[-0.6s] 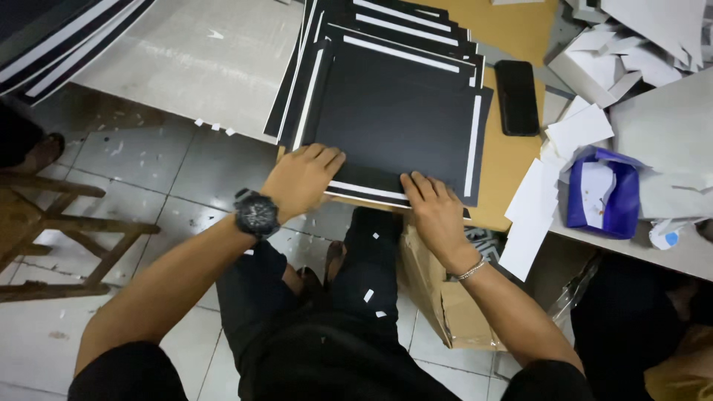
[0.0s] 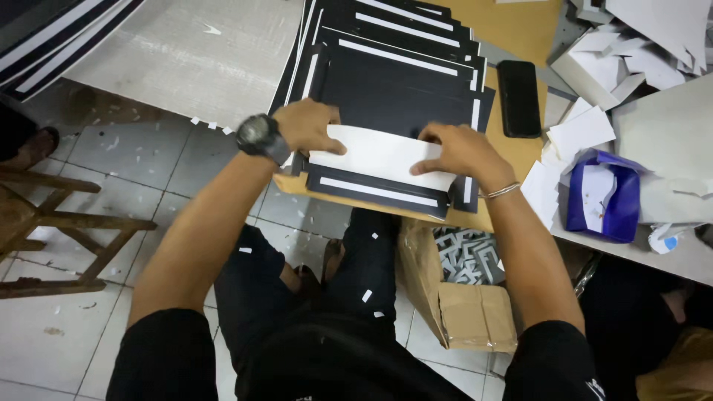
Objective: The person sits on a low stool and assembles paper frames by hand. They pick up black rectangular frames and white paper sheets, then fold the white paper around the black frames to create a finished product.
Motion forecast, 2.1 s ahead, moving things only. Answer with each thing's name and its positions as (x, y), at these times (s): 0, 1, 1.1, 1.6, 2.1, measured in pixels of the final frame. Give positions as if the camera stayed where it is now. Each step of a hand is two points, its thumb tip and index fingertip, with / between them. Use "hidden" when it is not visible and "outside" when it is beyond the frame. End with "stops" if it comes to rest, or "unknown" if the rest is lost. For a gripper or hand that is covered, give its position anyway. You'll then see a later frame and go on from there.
black paper sheet with white tape strips and white underside: (392, 111) (395, 114) (389, 112) (383, 102) (380, 103)
left hand: (349, 152)/(337, 132) (345, 160)/(354, 113) (342, 163)/(363, 108) (348, 162)/(356, 134) (338, 159)/(346, 142)
right hand: (412, 172)/(419, 143) (424, 190)/(432, 171) (412, 171)/(427, 145) (375, 167)/(369, 139) (384, 162)/(381, 144)

